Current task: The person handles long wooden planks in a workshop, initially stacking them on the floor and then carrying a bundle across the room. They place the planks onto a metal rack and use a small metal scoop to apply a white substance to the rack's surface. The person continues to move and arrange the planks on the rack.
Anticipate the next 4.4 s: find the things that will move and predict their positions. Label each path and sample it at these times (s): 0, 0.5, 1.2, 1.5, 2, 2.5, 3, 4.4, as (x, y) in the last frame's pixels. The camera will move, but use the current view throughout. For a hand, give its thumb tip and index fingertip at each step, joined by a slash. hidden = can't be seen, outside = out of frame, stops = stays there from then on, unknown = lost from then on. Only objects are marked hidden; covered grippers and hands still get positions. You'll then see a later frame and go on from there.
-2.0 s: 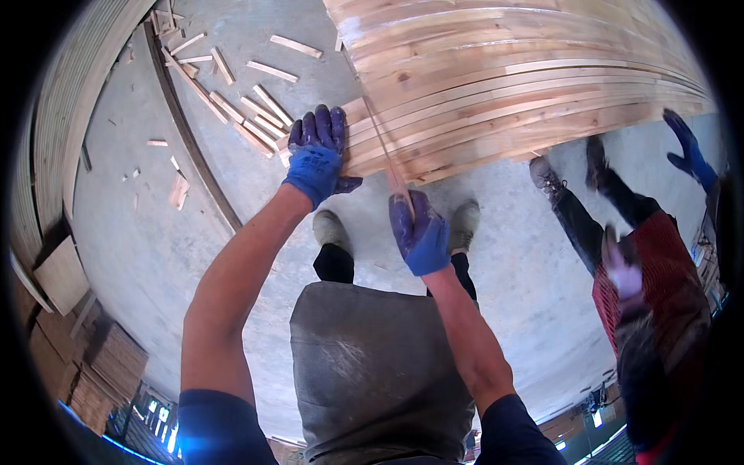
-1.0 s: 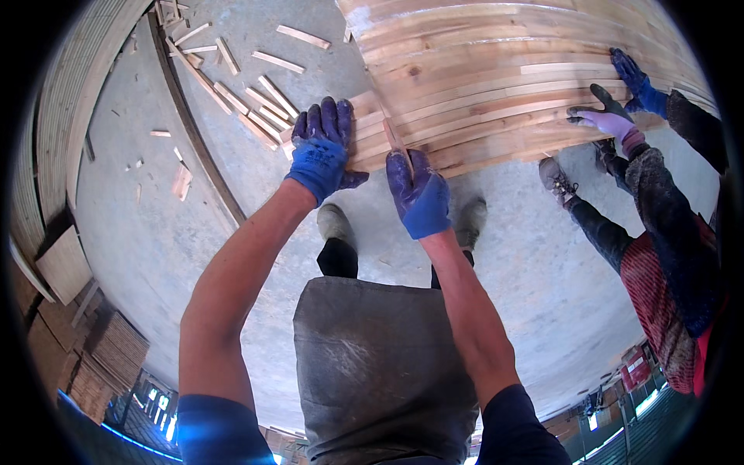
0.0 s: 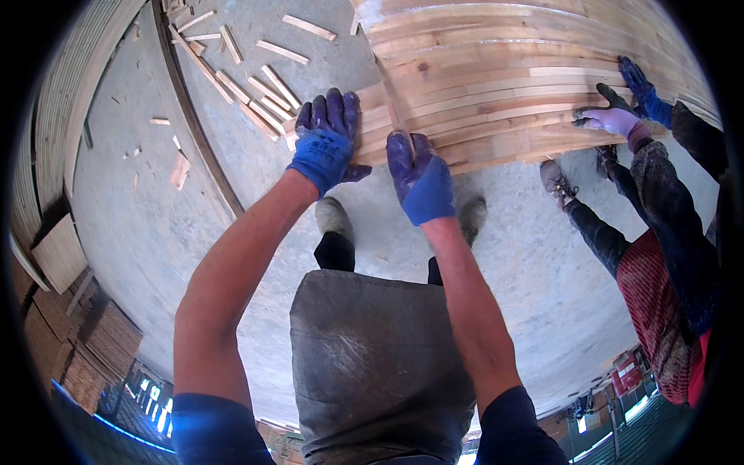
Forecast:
hand saw with reddish handle: (386, 91) (389, 97) (411, 180) (399, 150) (426, 187) (401, 128) (391, 114) (420, 194)
right hand: (395, 139)/(406, 147) (401, 159)/(413, 164) (421, 254)/(430, 249) (406, 208)/(420, 206) (438, 255)/(434, 254) (415, 185)/(424, 189) (403, 157)/(414, 165) (433, 250)/(432, 249)

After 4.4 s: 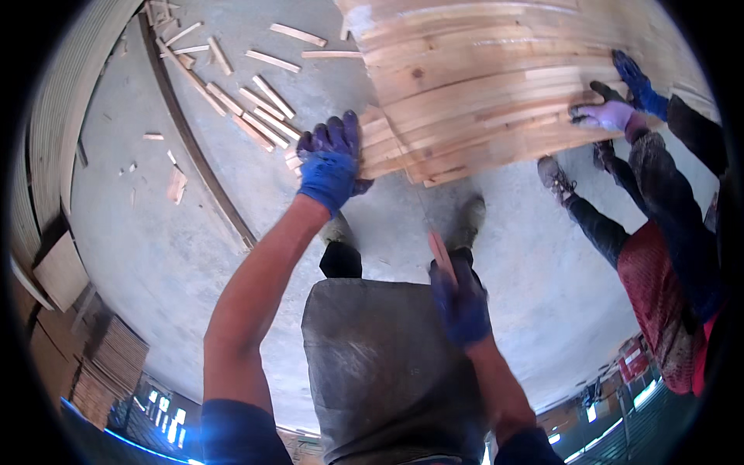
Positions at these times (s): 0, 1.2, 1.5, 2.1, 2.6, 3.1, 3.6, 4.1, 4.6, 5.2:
hand saw with reddish handle: (421, 203) (412, 186) (396, 134) (421, 194) (405, 148) (415, 190) (440, 237) (416, 195) (421, 188) (412, 159)
left hand: (362, 180)/(348, 115) (361, 178)/(344, 115) (365, 178)/(348, 113) (362, 174)/(345, 112) (364, 173)/(354, 108) (359, 179)/(346, 128) (363, 180)/(349, 132) (361, 176)/(350, 128) (365, 163)/(356, 111) (367, 169)/(354, 145)
right hand: (436, 259)/(435, 258) (431, 256)/(431, 251) (409, 187)/(415, 186) (436, 257)/(443, 252) (416, 201)/(425, 204) (439, 256)/(433, 256) (454, 304)/(458, 295) (431, 263)/(435, 258) (438, 245)/(443, 248) (423, 219)/(431, 220)

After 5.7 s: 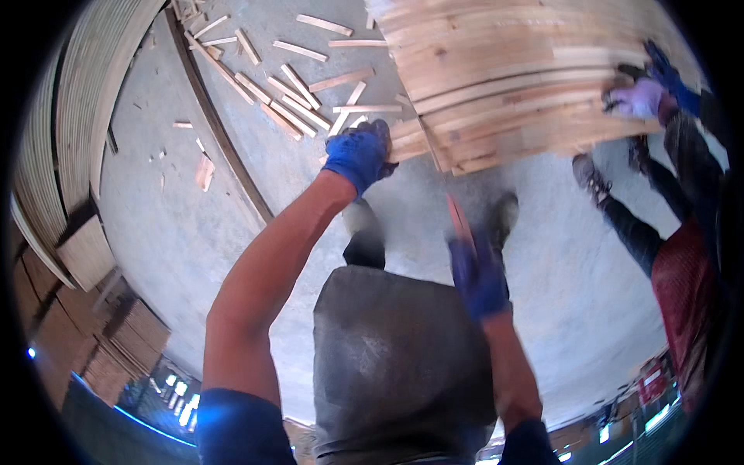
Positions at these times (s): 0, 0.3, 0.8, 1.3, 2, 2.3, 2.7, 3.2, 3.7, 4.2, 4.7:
hand saw with reddish handle: (442, 174) (434, 136) (446, 182) (464, 232) (431, 165) (450, 211) (448, 215) (452, 214) (450, 204) (454, 226) (433, 154)
left hand: (389, 165)/(374, 132) (395, 160)/(382, 128) (388, 157)/(374, 128) (390, 156)/(374, 126) (387, 159)/(371, 129) (385, 156)/(372, 123) (382, 155)/(368, 122) (393, 152)/(382, 107) (390, 154)/(379, 115) (389, 157)/(376, 125) (395, 149)/(382, 117)
right hand: (460, 241)/(461, 245) (446, 190)/(456, 190) (460, 254)/(464, 252) (471, 285)/(471, 275) (448, 228)/(456, 224) (465, 276)/(469, 255) (476, 232)/(494, 199) (471, 268)/(467, 251) (468, 259)/(466, 240) (461, 254)/(459, 232) (449, 217)/(445, 211)

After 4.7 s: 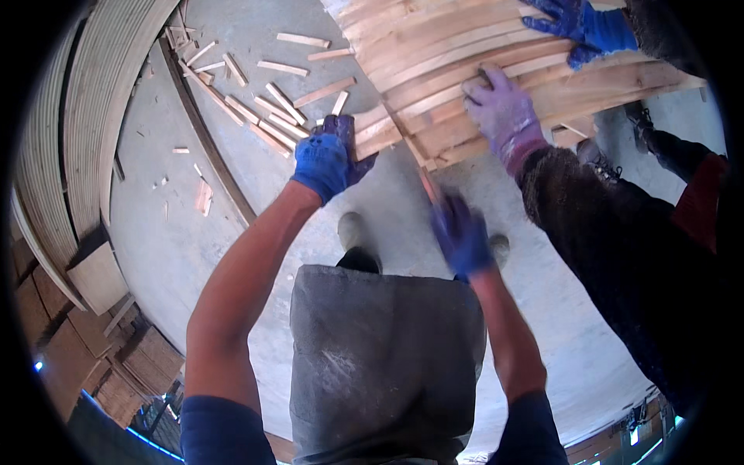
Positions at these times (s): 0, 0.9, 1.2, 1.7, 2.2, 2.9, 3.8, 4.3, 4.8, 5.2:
hand saw with reddish handle: (415, 157) (430, 180) (408, 124) (463, 232) (441, 175) (462, 237) (341, 121) (341, 121) hidden hidden
bunch of short wooden offcuts: (367, 134) (368, 139) (375, 139) (379, 145) (381, 139) (347, 117) (328, 191) (328, 191) (328, 191) hidden
left hand: (368, 154)/(349, 121) (368, 153)/(340, 107) (372, 157)/(351, 134) (370, 157)/(348, 138) (375, 155)/(353, 136) (331, 141)/(305, 115) (327, 341)/(309, 317) (314, 387)/(312, 381) (543, 353)/(517, 348) unknown
right hand: (439, 221)/(435, 216) (444, 234)/(443, 216) (432, 207)/(434, 193) (467, 262)/(458, 248) (448, 224)/(447, 207) (466, 284)/(461, 273) (497, 432)/(491, 433) (537, 408)/(526, 406) (632, 370)/(624, 367) (643, 347)/(638, 343)

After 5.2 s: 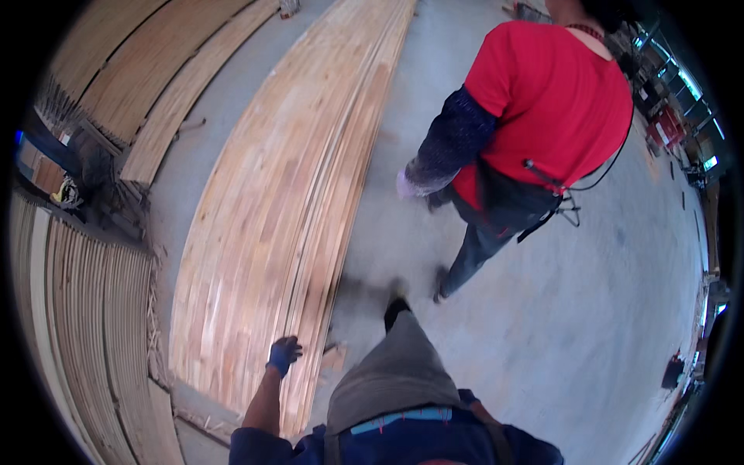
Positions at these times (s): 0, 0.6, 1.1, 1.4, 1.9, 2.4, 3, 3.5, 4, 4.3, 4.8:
bundle of long wooden strips: (322, 198) (322, 198) (322, 198) (351, 108) (355, 109) (359, 103) (372, 93) (394, 45) (423, 17) (446, 2) outside
left hand: (296, 338)/(298, 339) (324, 235)/(323, 247) (337, 122)/(321, 131) (340, 130)/(321, 133) (338, 134)/(329, 144) (344, 133)/(333, 144) (351, 122)/(348, 131) (349, 108)/(350, 119) (379, 85)/(381, 87) (411, 46)/(410, 53) (439, 14)/(440, 21)
right hand: (454, 399)/(452, 398) (471, 199)/(464, 205) (383, 119)/(381, 126) (358, 128)/(361, 130) (352, 128)/(356, 132) (348, 122)/(353, 129) (356, 117)/(358, 127) (370, 81)/(365, 95) (404, 55)/(401, 71) (432, 29)/(425, 40) (454, 8)/(451, 13)

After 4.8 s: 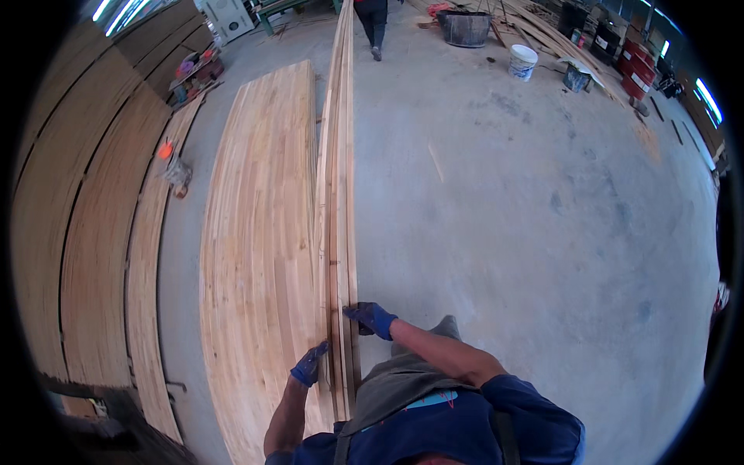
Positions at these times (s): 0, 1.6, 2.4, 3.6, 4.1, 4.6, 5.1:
bundle of long wooden strips: (337, 192) (382, 3) outside outside outside outside outside
left hand: (327, 343)/(337, 343) (368, 45)/(370, 49) outside outside outside outside outside
right hand: (344, 309)/(346, 317) (381, 16)/(382, 23) outside outside outside outside outside

